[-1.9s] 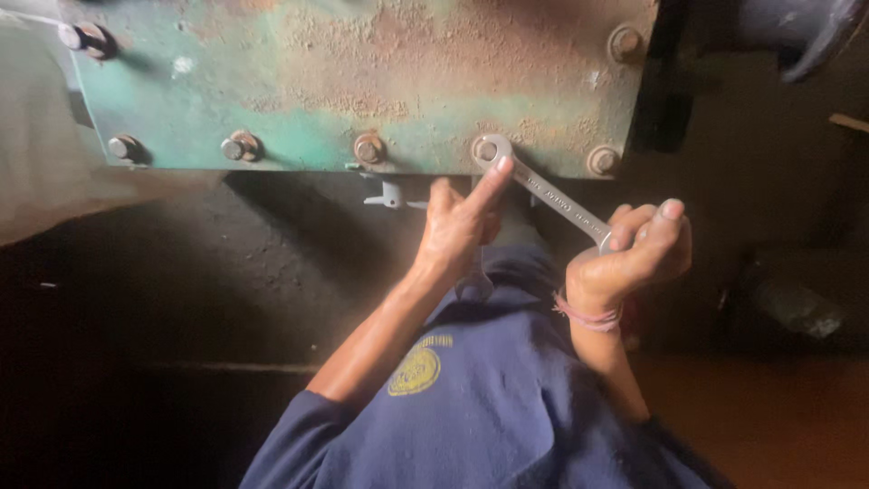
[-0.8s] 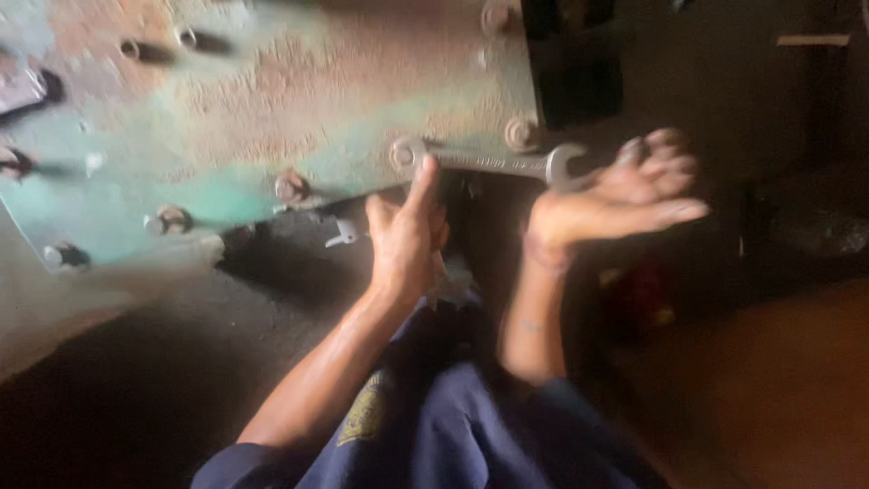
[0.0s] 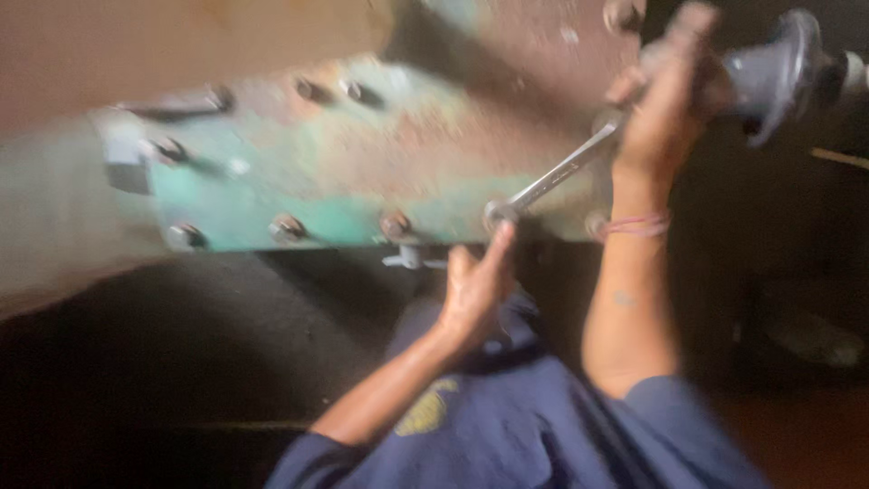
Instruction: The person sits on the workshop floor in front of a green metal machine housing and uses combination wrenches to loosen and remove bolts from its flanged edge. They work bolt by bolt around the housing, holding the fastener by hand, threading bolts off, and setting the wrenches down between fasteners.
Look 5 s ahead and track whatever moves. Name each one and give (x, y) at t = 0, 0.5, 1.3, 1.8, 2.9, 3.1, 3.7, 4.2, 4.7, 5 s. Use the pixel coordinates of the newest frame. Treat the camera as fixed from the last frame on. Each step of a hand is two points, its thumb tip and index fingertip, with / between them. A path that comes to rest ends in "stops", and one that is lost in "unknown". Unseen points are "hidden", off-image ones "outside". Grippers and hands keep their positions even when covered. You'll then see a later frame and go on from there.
large silver open-ended wrench: (563, 170) (561, 139) (442, 197) (599, 150) (491, 272) (599, 169) (602, 161) (601, 168) (590, 210) (442, 145)
smaller steel open-ended wrench: hidden hidden hidden (498, 266) (498, 241) (498, 237) (497, 238) (495, 231) (497, 230) (490, 245)
left hand: (509, 229)/(502, 262) (513, 225)/(506, 261) (489, 199)/(491, 232) (517, 194)/(514, 221) (479, 189)/(505, 189) (493, 188)/(505, 185) (493, 188)/(504, 182) (492, 181)/(502, 180) (490, 178)/(503, 176) (501, 200)/(494, 179)
right hand: (675, 61)/(656, 108) (695, 104)/(705, 105) (355, 175)/(362, 169) (657, 113)/(749, 107) (451, 279)/(470, 262) (647, 135)/(639, 107) (630, 122)/(623, 105) (641, 136)/(610, 147) (613, 182)/(583, 186) (400, 157)/(427, 151)

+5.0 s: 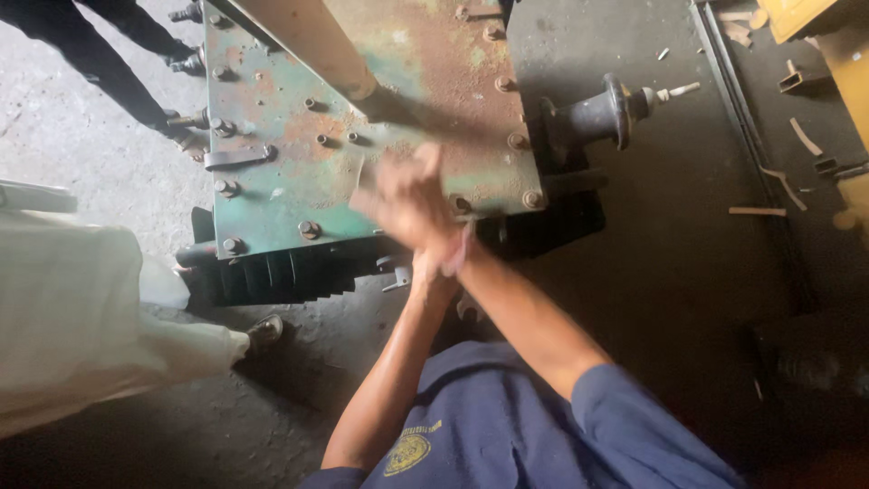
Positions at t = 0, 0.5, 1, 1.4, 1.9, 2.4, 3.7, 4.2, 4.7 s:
large silver open-ended wrench: (411, 190) (423, 174) (472, 162) (521, 222) (486, 254) (439, 263) (500, 248) (486, 178) (498, 252)
smaller steel open-ended wrench: (466, 283) (465, 276) (463, 275) (464, 277) (460, 284) hidden (447, 285) (464, 275) (475, 269)
left hand: (466, 243)/(457, 230) (453, 236)/(462, 233) (451, 236)/(456, 234) (453, 236)/(460, 232) (451, 242)/(459, 245) (423, 233)/(424, 223) (442, 243)/(447, 239) (440, 232)/(440, 233) (450, 241)/(455, 236)
right hand: (383, 200)/(402, 198) (396, 157)/(419, 172) (481, 116)/(476, 111) (532, 187)/(527, 178) (491, 211)/(487, 202) (407, 251)/(418, 236) (465, 230)/(470, 222) (455, 160)/(475, 167) (465, 239)/(475, 232)

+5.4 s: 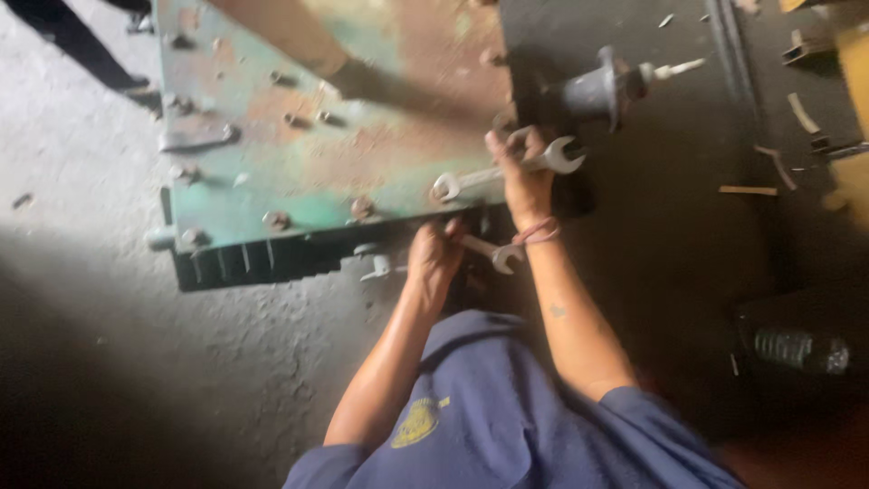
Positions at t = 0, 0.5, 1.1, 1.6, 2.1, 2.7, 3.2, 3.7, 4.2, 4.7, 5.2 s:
large silver open-ended wrench: (505, 170) (514, 172) (501, 159) (516, 191) (500, 213) (489, 192) (480, 175) (561, 197) (549, 242) (529, 227) (573, 235)
smaller steel open-ended wrench: (475, 244) (375, 254) (269, 183) (449, 285) (446, 323) (438, 335) (445, 331) (445, 367) (442, 335) stops
left hand: (444, 218)/(442, 203) (391, 232)/(380, 221) (302, 124)/(304, 107) (462, 271)/(442, 249) (455, 305)/(455, 303) (448, 324)/(451, 324) (454, 316)/(462, 318) (443, 320)/(453, 319) (446, 310)/(452, 310) stops
right hand: (493, 141)/(509, 153) (546, 140)/(520, 164) (536, 133)/(509, 149) (566, 228)/(529, 202) (542, 230)/(515, 240) (593, 149)/(601, 139) (512, 189)/(530, 185) (552, 238)/(543, 256) (571, 217)/(547, 242) (513, 203)/(508, 230) (544, 209)/(522, 226)

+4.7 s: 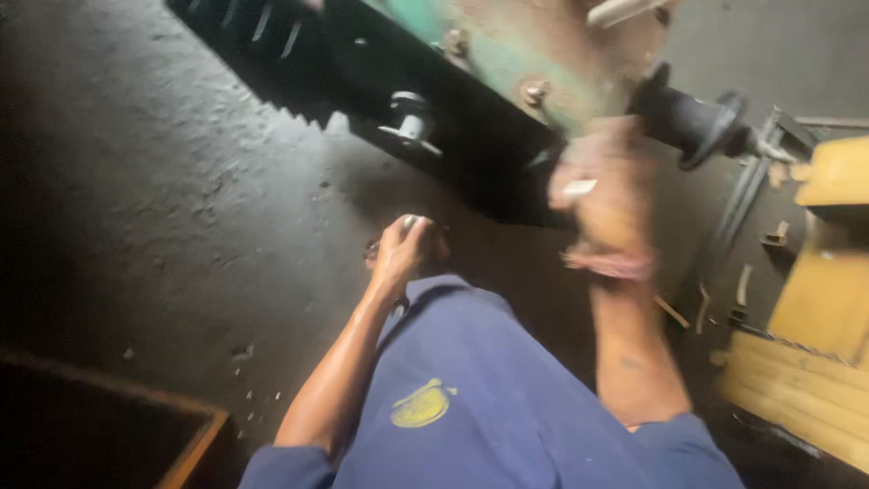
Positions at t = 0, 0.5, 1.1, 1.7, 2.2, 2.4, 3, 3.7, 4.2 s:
large silver open-ended wrench: (591, 182) (629, 210) (544, 107) (426, 57) (499, 74) (508, 40) (616, 231) (630, 229) (624, 222)
smaller steel open-ended wrench: (406, 242) (409, 243) (402, 242) (379, 250) (380, 258) (388, 261) (510, 263) (565, 226) (550, 220)
left hand: (424, 222)/(429, 227) (427, 225)/(433, 231) (415, 221)/(422, 227) (386, 211)/(397, 217) (390, 216)/(400, 222) (397, 213)/(408, 220) (525, 195)/(534, 200) (555, 174)/(560, 165) (556, 165)/(553, 165)
right hand: (601, 148)/(566, 174) (628, 168)/(588, 176) (529, 85)/(507, 106) (465, 16)/(461, 25) (474, 42)/(485, 24) (444, 12)/(447, 15) (609, 251)/(577, 267) (631, 245)/(609, 268) (635, 234)/(609, 250)

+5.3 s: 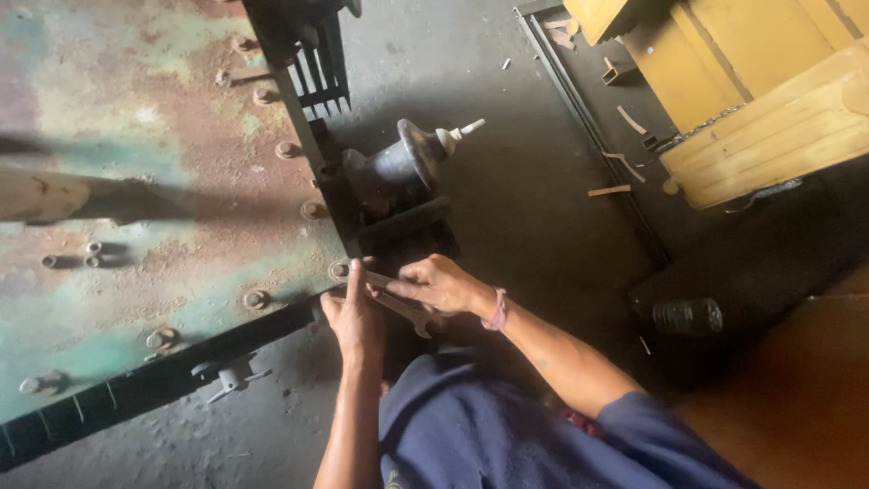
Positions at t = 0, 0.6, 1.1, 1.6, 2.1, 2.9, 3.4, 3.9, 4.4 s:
large silver open-ended wrench: (392, 285) (386, 301) (391, 301) (390, 291) (408, 291) (256, 262) (367, 192) (400, 256) (396, 266)
smaller steel open-ended wrench: (399, 307) (394, 313) (390, 318) (384, 321) (401, 331) (394, 315) (391, 306) stops
left hand: (352, 266)/(349, 270) (350, 266)/(349, 263) (344, 271)/(339, 277) (334, 270)/(337, 280) (355, 273)/(356, 271) (361, 268)/(369, 281) (358, 275)/(359, 271) (351, 280)/(356, 276) (344, 285)/(353, 281)
right hand: (388, 282)/(406, 287) (406, 294)/(413, 298) (440, 280)/(436, 305) (458, 271)/(450, 300) (470, 266)/(467, 284) (204, 286)/(206, 252) (359, 158)/(371, 152) (380, 233)/(376, 229) (363, 237)/(355, 234)

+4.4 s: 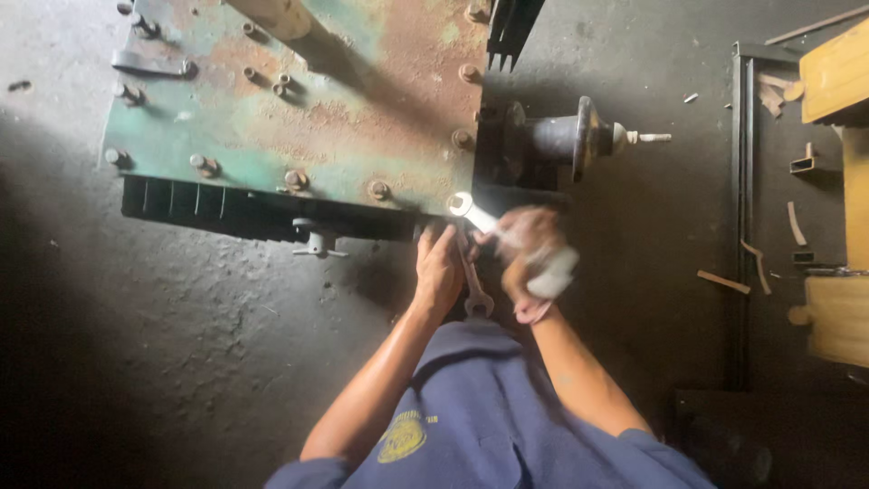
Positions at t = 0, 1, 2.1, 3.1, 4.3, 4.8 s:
large silver open-ended wrench: (505, 238) (499, 234) (489, 150) (477, 196) (530, 205) (518, 195)
left hand: (443, 229)/(452, 230) (451, 218)/(455, 207) (457, 212)/(462, 203) (447, 223)/(451, 209) (461, 209)/(464, 213) (462, 210)/(469, 212)
right hand: (492, 196)/(486, 190) (479, 210)/(476, 200) (487, 145)/(488, 136) (475, 163)/(473, 167) (581, 170)/(565, 197) (576, 165)/(564, 193)

